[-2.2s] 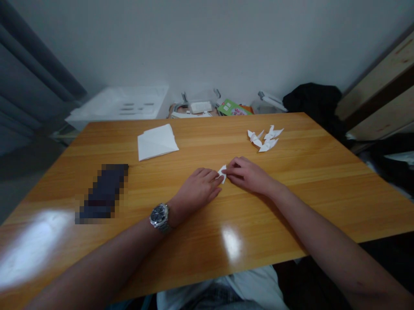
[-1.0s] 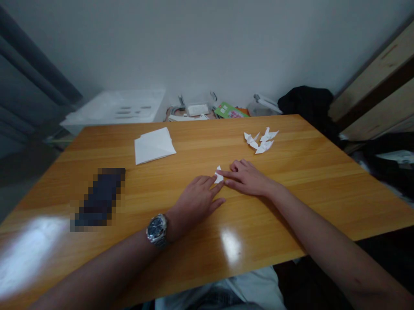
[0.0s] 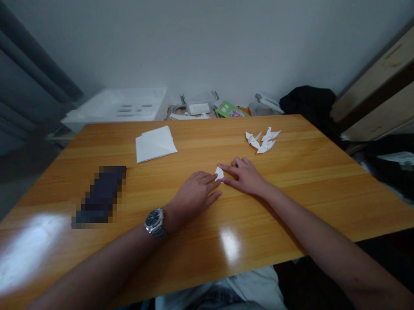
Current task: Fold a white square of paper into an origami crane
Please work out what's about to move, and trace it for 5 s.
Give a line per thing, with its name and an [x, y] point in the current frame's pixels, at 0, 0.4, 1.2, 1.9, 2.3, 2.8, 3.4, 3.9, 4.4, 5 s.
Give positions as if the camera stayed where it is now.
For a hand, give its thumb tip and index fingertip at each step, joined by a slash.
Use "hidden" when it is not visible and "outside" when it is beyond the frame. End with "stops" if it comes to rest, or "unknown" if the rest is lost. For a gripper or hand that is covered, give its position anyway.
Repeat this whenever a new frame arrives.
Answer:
left hand: [220, 193]/[223, 183] [219, 190]/[221, 183] [214, 178]/[215, 171] [216, 178]/[211, 166] [216, 179]/[214, 169] [216, 179]/[215, 172] [217, 180]/[216, 175] [216, 176]/[215, 178] [217, 179]/[216, 178] [218, 182]/[217, 181]
right hand: [222, 180]/[219, 166] [222, 180]/[218, 166] [221, 178]/[219, 172] [221, 177]/[218, 172] [222, 178]/[221, 174] [222, 177]/[220, 175] [221, 176]/[220, 176] [219, 177]/[222, 179] stops

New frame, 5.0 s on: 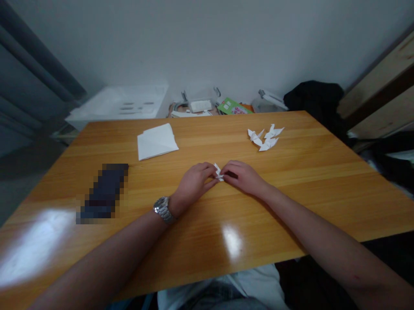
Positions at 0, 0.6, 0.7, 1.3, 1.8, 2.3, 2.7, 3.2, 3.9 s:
left hand: [219, 180]/[218, 179] [219, 181]/[218, 178] [218, 182]/[218, 180] [214, 186]/[219, 176] [213, 182]/[218, 171] [214, 182]/[220, 171] [214, 181]/[219, 172] [218, 182]/[218, 170] [215, 182]/[216, 173]
right hand: [223, 176]/[221, 177] [223, 182]/[221, 183] [224, 182]/[222, 183] [227, 181]/[218, 178] [227, 180]/[217, 172] [225, 184]/[216, 171] [226, 183]/[217, 172] [225, 185]/[216, 171] [226, 181]/[219, 172]

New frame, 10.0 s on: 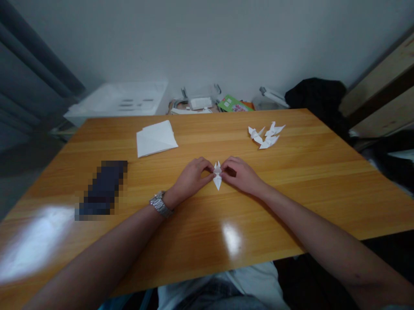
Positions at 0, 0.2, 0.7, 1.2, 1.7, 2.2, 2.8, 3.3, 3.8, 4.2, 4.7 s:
left hand: [215, 175]/[214, 173] [216, 175]/[213, 174] [216, 176]/[213, 175] [217, 180]/[218, 178] [216, 180]/[218, 179] [215, 182]/[220, 179] [211, 179]/[215, 170] stops
right hand: [221, 174]/[221, 173] [220, 174]/[221, 174] [222, 177]/[221, 177] [222, 179]/[219, 179] [222, 179]/[216, 178] [225, 180]/[217, 180] [225, 180]/[215, 170] [225, 181]/[215, 169] [223, 182]/[216, 169] [225, 182]/[216, 170] [224, 179]/[215, 172]

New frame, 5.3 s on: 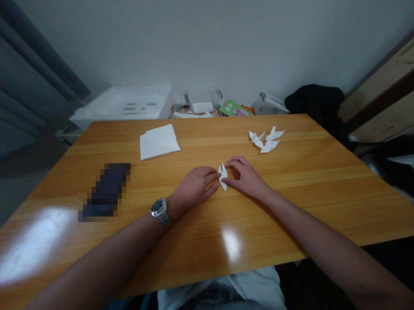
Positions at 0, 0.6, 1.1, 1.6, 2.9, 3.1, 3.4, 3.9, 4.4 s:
left hand: [219, 184]/[222, 177] [216, 175]/[215, 166] [215, 175]/[211, 168] [215, 173]/[215, 169] [219, 174]/[218, 173] [219, 176]/[217, 173] stops
right hand: [224, 179]/[224, 168] [224, 181]/[225, 171] [223, 180]/[221, 170] [222, 181]/[223, 176] [224, 178]/[223, 182] stops

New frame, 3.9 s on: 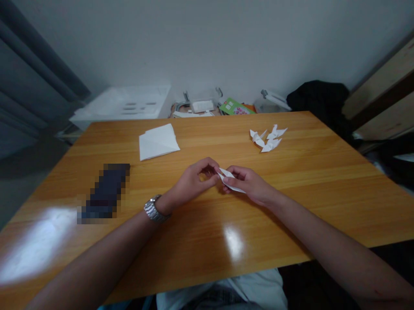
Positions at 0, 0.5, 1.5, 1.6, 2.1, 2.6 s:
right hand: [224, 180]/[225, 181] [224, 180]/[225, 181] [225, 175]/[226, 176] [224, 176]/[225, 175] [225, 175]/[226, 173] [225, 175]/[224, 171]

